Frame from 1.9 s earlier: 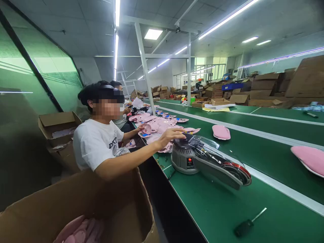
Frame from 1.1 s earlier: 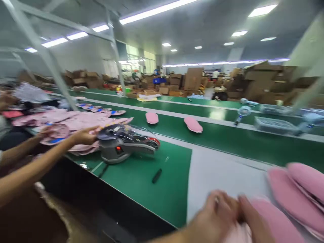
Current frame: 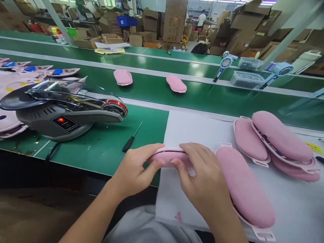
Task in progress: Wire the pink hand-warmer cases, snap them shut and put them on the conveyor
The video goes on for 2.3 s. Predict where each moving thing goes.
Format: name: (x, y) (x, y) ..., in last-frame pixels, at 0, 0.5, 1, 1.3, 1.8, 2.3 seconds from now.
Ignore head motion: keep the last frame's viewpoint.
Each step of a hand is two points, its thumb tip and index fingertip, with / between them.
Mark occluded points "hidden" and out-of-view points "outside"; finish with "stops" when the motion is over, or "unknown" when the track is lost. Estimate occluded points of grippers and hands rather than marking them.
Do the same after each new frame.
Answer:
pink hand-warmer case: (170, 157) (167, 154) (165, 155) (172, 159) (178, 162) (175, 154)
left hand: (163, 159)/(166, 149) (161, 155)/(167, 150) (156, 156)/(158, 145) (167, 158)/(168, 167) (173, 163)/(176, 160) (164, 154)/(167, 147)
right hand: (176, 159)/(179, 148) (177, 155)/(175, 153) (180, 162)/(178, 152) (183, 167)/(176, 157) (192, 170)/(187, 158) (186, 161)/(185, 148)

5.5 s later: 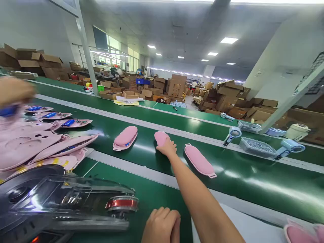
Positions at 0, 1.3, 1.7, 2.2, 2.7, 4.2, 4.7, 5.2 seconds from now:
pink hand-warmer case: (162, 140) hidden outside outside outside hidden hidden hidden
left hand: (174, 219)/(180, 226) outside outside outside outside unknown
right hand: (159, 145)/(164, 140) outside outside outside unknown

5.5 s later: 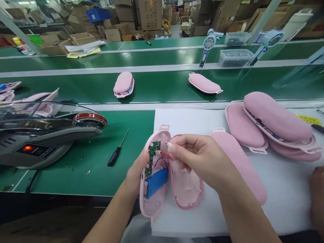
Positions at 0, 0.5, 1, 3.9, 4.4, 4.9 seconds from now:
pink hand-warmer case: (168, 174) (167, 176) (168, 180) hidden hidden (157, 180)
left hand: (149, 149)/(171, 138) (153, 152)/(166, 133) (158, 164)/(170, 132) unknown
right hand: (168, 144)/(170, 154) (184, 143)/(178, 143) (171, 164)/(176, 177) outside outside (176, 198)/(175, 157)

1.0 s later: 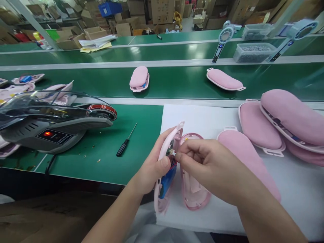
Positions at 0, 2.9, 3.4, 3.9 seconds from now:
pink hand-warmer case: (177, 172) hidden hidden (165, 172)

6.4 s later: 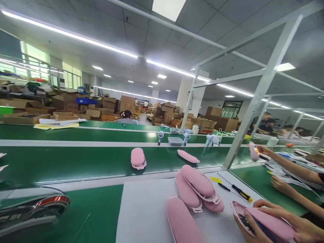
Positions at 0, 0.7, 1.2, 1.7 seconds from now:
right hand: (251, 227)/(236, 220) (254, 217)/(232, 214) outside/(149, 235) outside

